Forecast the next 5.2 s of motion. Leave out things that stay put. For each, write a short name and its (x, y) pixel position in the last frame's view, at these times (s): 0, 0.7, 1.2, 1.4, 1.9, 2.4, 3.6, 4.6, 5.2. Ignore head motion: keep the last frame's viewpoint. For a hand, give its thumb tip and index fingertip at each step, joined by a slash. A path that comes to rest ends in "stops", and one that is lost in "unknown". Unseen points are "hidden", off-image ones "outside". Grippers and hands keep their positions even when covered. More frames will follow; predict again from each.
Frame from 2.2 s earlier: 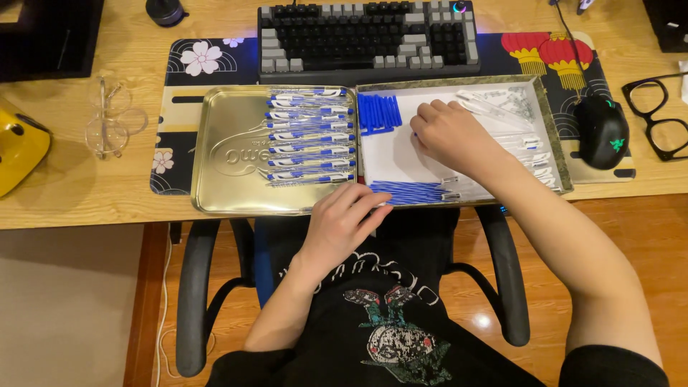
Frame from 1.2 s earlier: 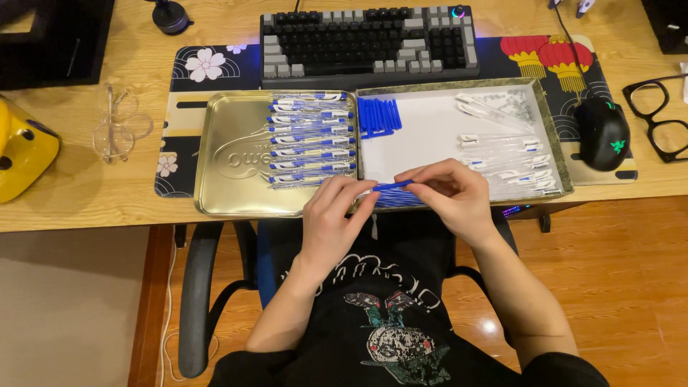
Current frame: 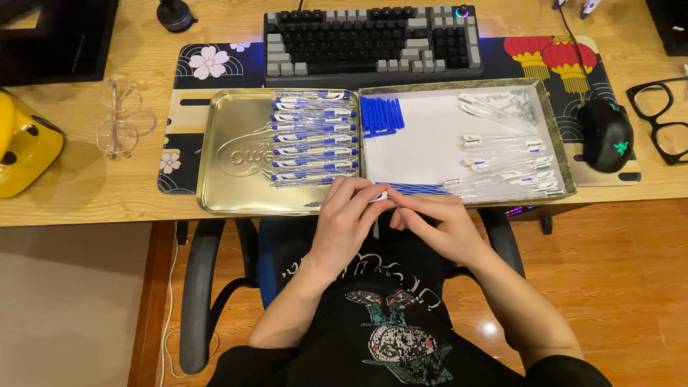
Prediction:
clear pen with white clip: (353, 200) (348, 209) (336, 198) (325, 203) (246, 150) stops
clear-framed glasses: (117, 120) (117, 120) (117, 120) (117, 120) (117, 120) (115, 120) (338, 184) (372, 198) (360, 246)
left hand: (389, 200)/(387, 186) (390, 209)/(389, 195) (376, 197)/(373, 177) (375, 203)/(368, 184) (263, 143)/(246, 122) (103, 124)/(113, 130) (288, 185)/(310, 159) (320, 210)/(327, 180) (355, 248)/(341, 228)
right hand: (402, 213)/(387, 197) (436, 191)/(420, 187) (428, 195)/(412, 193) (427, 197)/(413, 197) (425, 200)/(412, 201) (424, 201)/(413, 202) (396, 175)/(399, 170) (441, 201)/(441, 189) (444, 235)/(437, 237)

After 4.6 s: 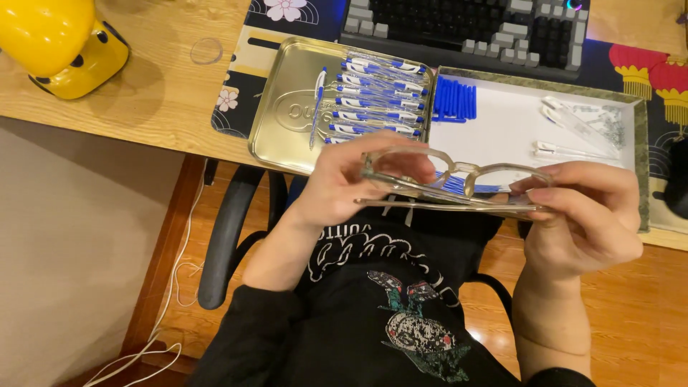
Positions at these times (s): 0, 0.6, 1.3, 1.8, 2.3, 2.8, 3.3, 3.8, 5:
clear-framed glasses: (457, 183) (433, 229) (432, 219) (414, 273) (397, 255) (400, 231) (402, 229) (268, 100) (164, 59)
left hand: (399, 182)/(422, 151) (435, 230)/(433, 206) (449, 219)/(460, 201) (450, 260)/(457, 238) (429, 262)/(448, 236) (452, 231)/(453, 212) (454, 232)/(453, 217) (290, 124)/(299, 131) (326, 104)/(340, 96)
right hand: (539, 204)/(535, 191) (531, 240)/(518, 241) (484, 244)/(581, 271) (491, 265)/(528, 291) (485, 293)/(491, 302) (471, 269)/(482, 287) (475, 277)/(479, 289) (516, 192)/(531, 172) (481, 182)/(480, 175)

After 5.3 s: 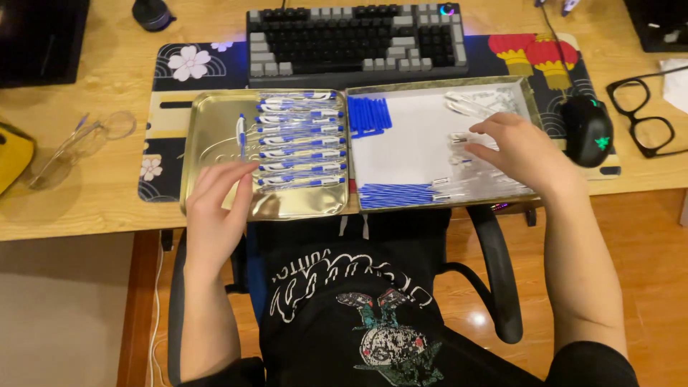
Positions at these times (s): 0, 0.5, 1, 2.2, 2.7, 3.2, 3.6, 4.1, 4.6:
clear pen with white clip: (477, 139) (486, 139) (486, 139) (430, 173) (350, 228) (360, 228) stops
left hand: (247, 178)/(258, 165) (317, 189)/(328, 179) (327, 193)/(341, 181) (372, 213)/(375, 186) (357, 221)/(365, 221) (371, 231)/(376, 227) stops
right hand: (466, 148)/(474, 132) (481, 142)/(479, 135) (486, 138)/(487, 135) (424, 173)/(413, 165) (470, 110)/(469, 85) (496, 100)/(495, 93) (510, 102)/(516, 102) (517, 108)/(525, 116) (513, 111)/(524, 113)

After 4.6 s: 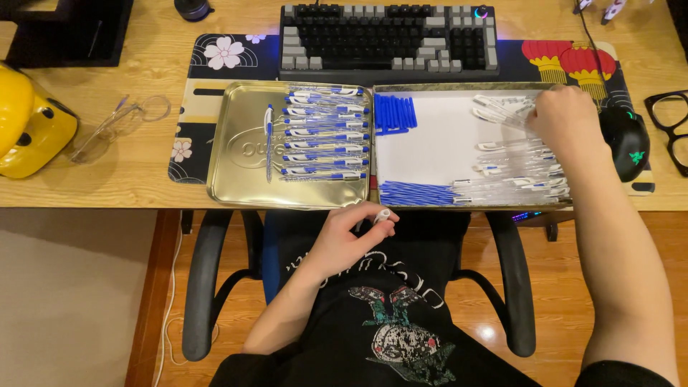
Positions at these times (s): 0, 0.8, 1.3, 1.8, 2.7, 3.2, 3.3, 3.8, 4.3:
clear pen with white clip: (382, 217) (391, 225) (379, 223) (379, 216) (365, 168) stops
thin blue ink refill: hidden hidden hidden hidden (412, 190) (413, 184) (416, 175) (418, 164) (438, 136)
left hand: (390, 224)/(395, 220) (406, 227)/(413, 214) (395, 227)/(402, 212) (395, 219)/(393, 205) (382, 170)/(379, 156) (383, 170)/(379, 157) (384, 173)/(382, 159) (378, 171)/(377, 160) (383, 167)/(390, 151)
right hand: (540, 115)/(552, 119) (451, 176)/(442, 169) (409, 221)/(404, 217) (402, 209)/(404, 207) (413, 191)/(417, 187) (418, 188)/(419, 185) (421, 181)/(418, 178) (422, 167)/(415, 164) (419, 147)/(417, 138)

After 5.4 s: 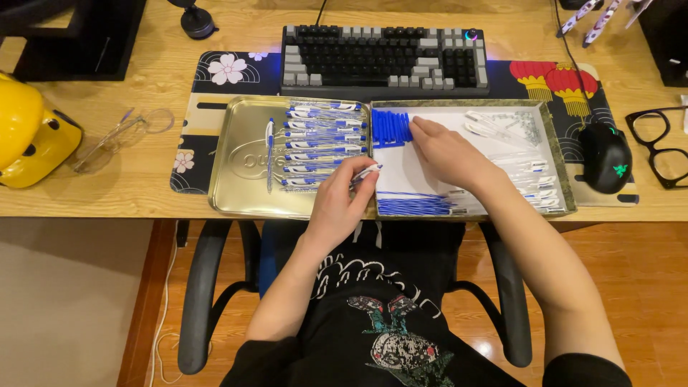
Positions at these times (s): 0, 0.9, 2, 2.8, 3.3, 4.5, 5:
clear pen with white clip: (360, 175) (365, 179) (373, 187) (364, 187) (368, 193) (341, 172) (181, 166)
blue pen plunger: (410, 127) (427, 133) (415, 173) (398, 178) (396, 186) hidden hidden
left hand: (377, 176)/(375, 163) (381, 181)/(379, 169) (392, 187)/(395, 177) (385, 185)/(388, 175) (394, 191)/(396, 180) (351, 174)/(360, 163) (153, 167)/(117, 153)
right hand: (420, 146)/(410, 125) (444, 146)/(437, 129) (403, 182)/(404, 172) (411, 184)/(410, 175) (400, 190)/(398, 184) (425, 186)/(408, 169) (444, 184)/(434, 159)

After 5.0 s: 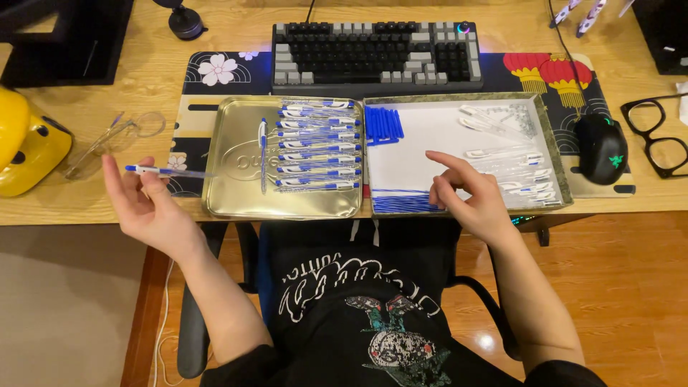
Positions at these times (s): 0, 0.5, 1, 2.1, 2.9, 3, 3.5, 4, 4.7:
clear pen with white clip: (263, 155) (263, 155) (263, 155) (268, 130) stops
clear pen with white clip: (172, 172) (226, 155) (247, 150) (271, 121) (275, 128) stops
clear pen barrel with white clip: hidden (487, 126) (487, 126) (487, 126) (492, 125) (494, 122) (480, 116) (392, 184) (379, 181)
clear pen barrel with white clip: hidden (488, 117) (488, 117) (488, 117) (488, 117) (488, 117) (490, 115) (492, 114) (523, 169)
left hand: (144, 173)/(107, 160) (222, 169)/(218, 162) (254, 163)/(251, 161) (275, 145)/(271, 141) (302, 156)/(303, 149) (303, 156)/(303, 148) (343, 167)/(345, 154) (369, 190)/(378, 179) (355, 187)/(363, 178)
right hand: (439, 181)/(428, 156) (439, 179)/(425, 158) (438, 180)/(423, 165) (453, 167)/(443, 158) (506, 131)/(504, 130) (507, 129)/(507, 129) (475, 138)/(475, 129) (498, 117)/(497, 113) (525, 172)/(521, 181)

